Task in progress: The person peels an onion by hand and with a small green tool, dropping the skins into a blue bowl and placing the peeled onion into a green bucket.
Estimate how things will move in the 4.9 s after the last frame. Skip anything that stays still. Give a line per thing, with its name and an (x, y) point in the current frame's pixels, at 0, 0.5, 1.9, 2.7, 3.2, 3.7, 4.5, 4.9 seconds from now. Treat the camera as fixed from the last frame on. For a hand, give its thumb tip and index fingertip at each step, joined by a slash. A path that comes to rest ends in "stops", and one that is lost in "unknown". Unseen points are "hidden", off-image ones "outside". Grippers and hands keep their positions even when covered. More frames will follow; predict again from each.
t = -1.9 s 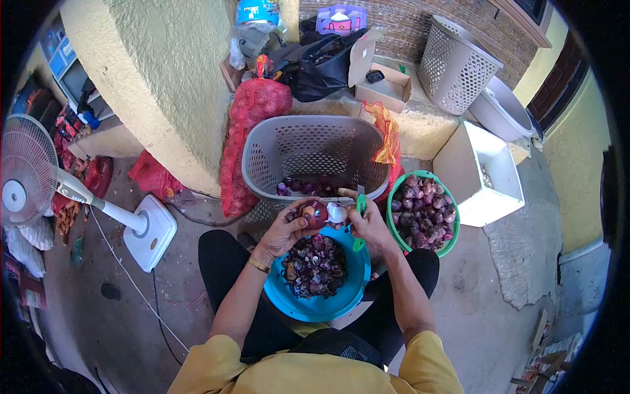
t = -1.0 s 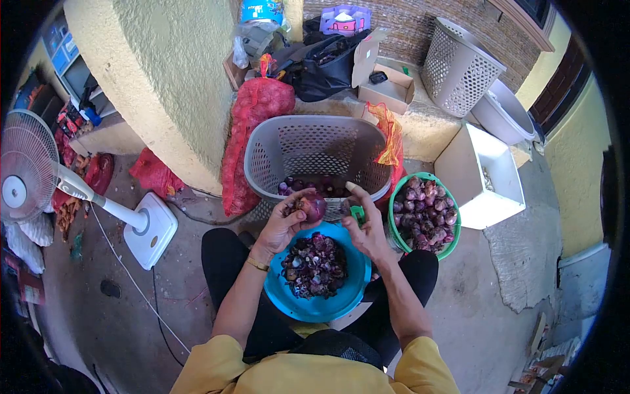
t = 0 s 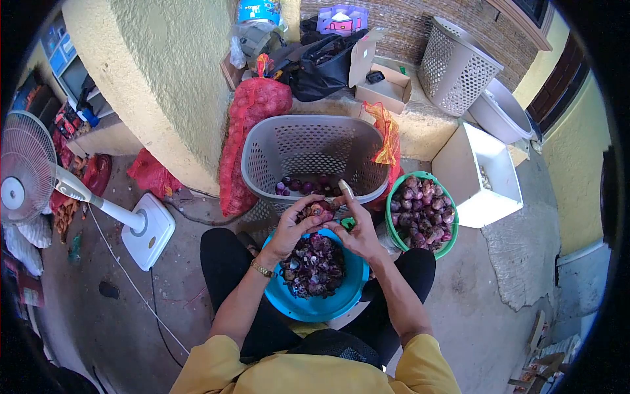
red onion: (317, 213) (310, 202) (314, 204) (314, 214) (290, 196) (321, 215) (336, 209) (334, 210)
left hand: (320, 218)/(320, 196) (296, 198)/(305, 189) (316, 212)/(313, 187) (325, 221)/(320, 202) (276, 194)/(287, 188) (314, 215)/(320, 203) (311, 251)/(316, 231) (323, 236)/(321, 224)
right hand: (332, 223)/(344, 182) (326, 237)/(338, 191) (330, 216)/(355, 180) (336, 214)/(351, 177) (330, 243)/(339, 193) (326, 227)/(349, 179) (346, 213)/(359, 182) (341, 215)/(358, 181)

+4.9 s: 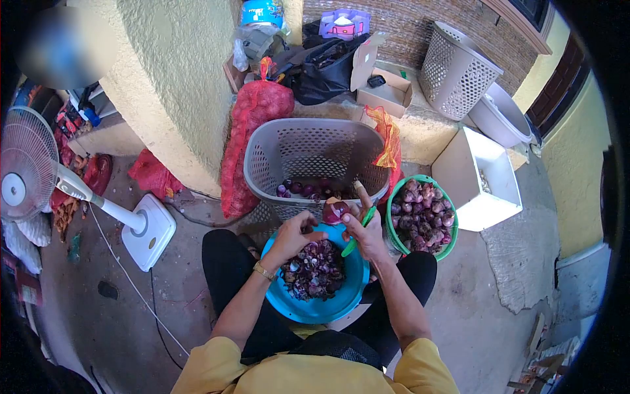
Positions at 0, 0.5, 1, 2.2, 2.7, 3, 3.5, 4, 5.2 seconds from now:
red onion: (336, 212) (304, 213) (325, 186) (327, 169) (317, 165) (319, 166) (318, 165) (320, 165) (324, 167)
small green knife: (359, 230) (362, 228) (362, 179) (362, 169) (352, 166) (353, 166) (356, 166) (358, 167) (361, 167)
left hand: (324, 237)/(323, 225) (315, 228)/(304, 197) (326, 206)/(328, 165) (326, 193)/(329, 148) (316, 188)/(318, 144) (317, 188)/(320, 145) (319, 193)/(318, 148) (328, 191)/(328, 151) (329, 193)/(327, 149)
right hand: (343, 216)/(359, 184) (350, 217)/(357, 189) (362, 181)/(355, 176) (337, 187)/(368, 170) (329, 183)/(360, 167) (330, 185)/(361, 166) (335, 182)/(365, 168) (341, 180)/(368, 167) (340, 186)/(370, 169)

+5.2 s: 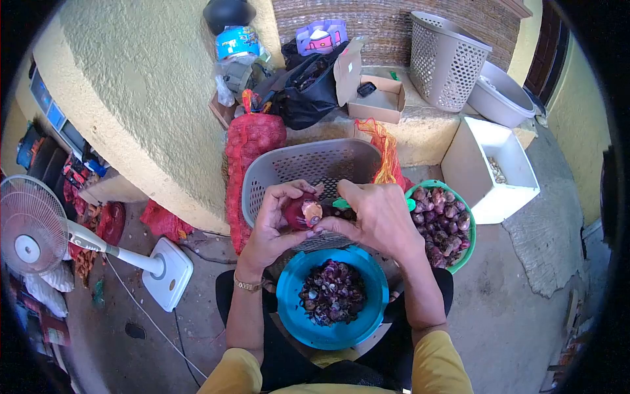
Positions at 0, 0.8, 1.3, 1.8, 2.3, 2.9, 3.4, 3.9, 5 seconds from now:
red onion: (302, 211) (309, 209) (310, 203) (309, 205) (311, 201) (312, 206) (314, 203) (308, 205) (315, 199)
left hand: (313, 236)/(301, 192) (321, 236)/(312, 193) (327, 223)/(312, 186) (323, 228)/(313, 190) (327, 223)/(308, 189) (320, 228)/(316, 190) (328, 220)/(311, 193) (330, 217)/(297, 202) (334, 214)/(307, 188)
right hand: (321, 229)/(353, 204) (327, 225)/(360, 202) (330, 216)/(360, 198) (333, 216)/(359, 197) (333, 214)/(360, 199) (334, 222)/(360, 198) (335, 216)/(363, 196) (332, 216)/(358, 201) (336, 210)/(362, 197)

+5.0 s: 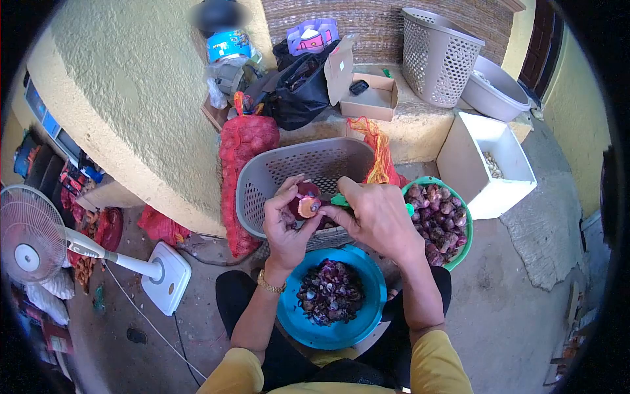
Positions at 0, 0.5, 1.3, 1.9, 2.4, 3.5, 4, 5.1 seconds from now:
small green knife: (341, 201) (342, 206) (344, 214) (343, 224) (342, 201) (347, 200) (343, 198) (353, 201)
left hand: (324, 215)/(296, 189) (317, 215)/(305, 194) (318, 227)/(310, 198) (310, 225)/(299, 185) (313, 231)/(305, 193) (304, 224)/(302, 190) (294, 214)/(300, 187) (307, 224)/(303, 189)
right hand: (326, 211)/(352, 197) (323, 216)/(347, 209) (324, 222)/(349, 210) (326, 234)/(349, 219) (320, 214)/(318, 195) (322, 209)/(326, 153) (316, 202)/(336, 144) (319, 207)/(326, 149)

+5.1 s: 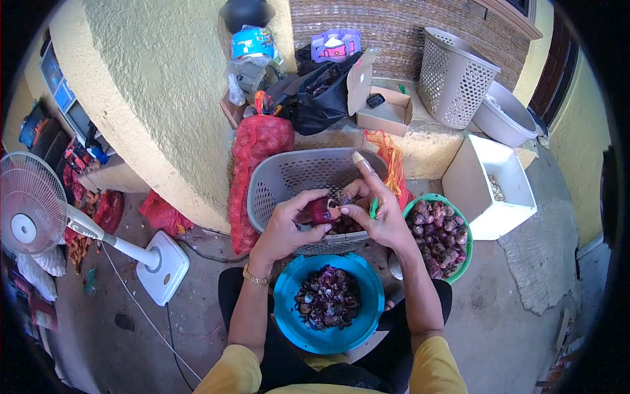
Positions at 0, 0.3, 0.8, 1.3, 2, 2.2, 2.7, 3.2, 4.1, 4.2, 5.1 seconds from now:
red onion: (322, 211) (323, 215) (309, 208) (313, 209) (312, 209) (304, 205) (308, 209) (313, 213) (302, 222) (298, 233) (295, 270)
small green knife: (374, 208) (377, 214) (386, 212) (381, 221) (380, 210) (394, 205) (368, 227) (371, 215) (383, 265) (372, 274) (362, 295)
left hand: (327, 226)/(327, 192) (325, 225)/(330, 201) (310, 210)/(319, 194) (317, 221)/(319, 191) (314, 212)/(323, 196) (302, 206)/(312, 189) (309, 214)/(317, 192) (316, 218)/(324, 197) (307, 245)/(300, 196) (305, 255)/(299, 207) (277, 266)/(310, 253)
right hand: (342, 211)/(354, 157) (344, 220)/(349, 163) (352, 222)/(359, 161) (349, 236)/(337, 195) (344, 207)/(357, 161) (353, 212)/(364, 161) (336, 242)/(326, 188) (335, 219)/(340, 170) (358, 270)/(354, 230) (353, 279)/(356, 243) (356, 281)/(351, 274)

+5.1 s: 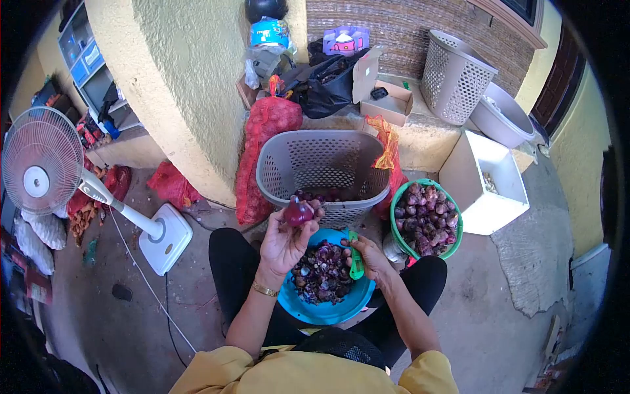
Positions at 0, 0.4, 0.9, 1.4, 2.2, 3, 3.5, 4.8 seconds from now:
red onion: (297, 213) (296, 222) (303, 240) (320, 185) hidden hidden hidden hidden
small green knife: (355, 256) (353, 255) (357, 254) (357, 253) (420, 230) (418, 202) (364, 215) (363, 221)
red onion with rough skin: hidden hidden hidden hidden hidden (406, 192) (335, 210) (315, 201)
left hand: (282, 207)/(312, 199) (285, 210)/(317, 200) (292, 230)/(310, 232) (307, 188)/(323, 193) (337, 226)/(337, 207) (338, 222)/(340, 205) (335, 230)/(336, 196) (316, 214)/(312, 182)
right hand: (350, 242)/(346, 237) (350, 240)/(345, 232) (353, 238)/(350, 230) (354, 235)/(350, 229) (415, 212)/(429, 200) (403, 191)/(418, 181) (339, 226)/(358, 185) (368, 194)/(357, 197)

